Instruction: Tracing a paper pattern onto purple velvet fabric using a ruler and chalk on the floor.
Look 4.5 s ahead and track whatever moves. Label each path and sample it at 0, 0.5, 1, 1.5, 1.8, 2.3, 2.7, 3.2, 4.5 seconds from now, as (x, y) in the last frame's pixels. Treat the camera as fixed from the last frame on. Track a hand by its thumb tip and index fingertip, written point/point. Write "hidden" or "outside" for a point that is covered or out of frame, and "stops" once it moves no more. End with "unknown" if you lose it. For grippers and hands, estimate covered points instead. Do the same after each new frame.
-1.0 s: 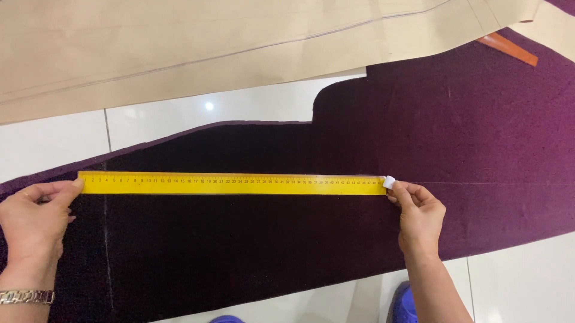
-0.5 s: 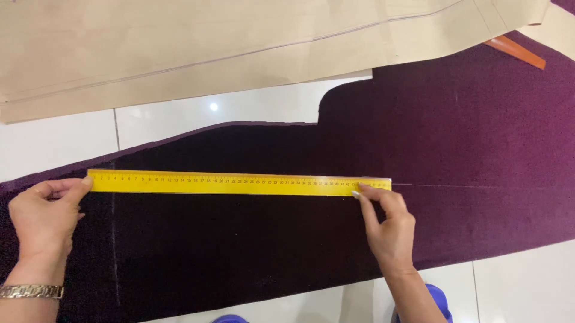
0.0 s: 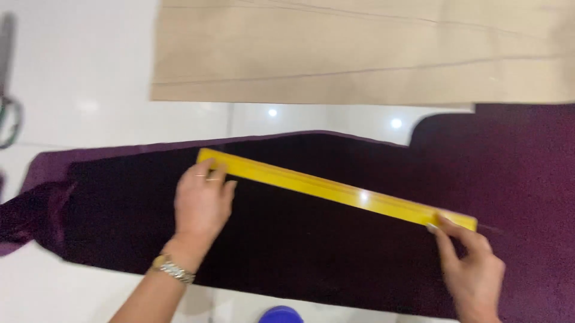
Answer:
yellow ruler: (337, 191) (317, 200) (242, 184) (304, 193) (318, 185) (307, 186) (303, 193) (292, 189) (277, 222)
white tailor's chalk: (431, 227) (230, 151) (181, 145) (326, 185) (426, 213) (423, 224) (336, 186) (310, 180) hidden
left hand: (227, 184)/(220, 168) (243, 227)/(245, 177) (231, 228)/(240, 182) (240, 217)/(246, 172) (249, 214)/(252, 170) (359, 244)/(366, 200) (349, 239)/(354, 206) (331, 222)/(326, 203) (298, 232)/(293, 230)
right hand: (437, 238)/(444, 227) (239, 157)/(238, 150) (188, 147)/(185, 145) (344, 190)/(341, 190) (437, 220)/(431, 213) (432, 233)/(431, 227) (346, 192)/(346, 187) (320, 183)/(318, 183) outside

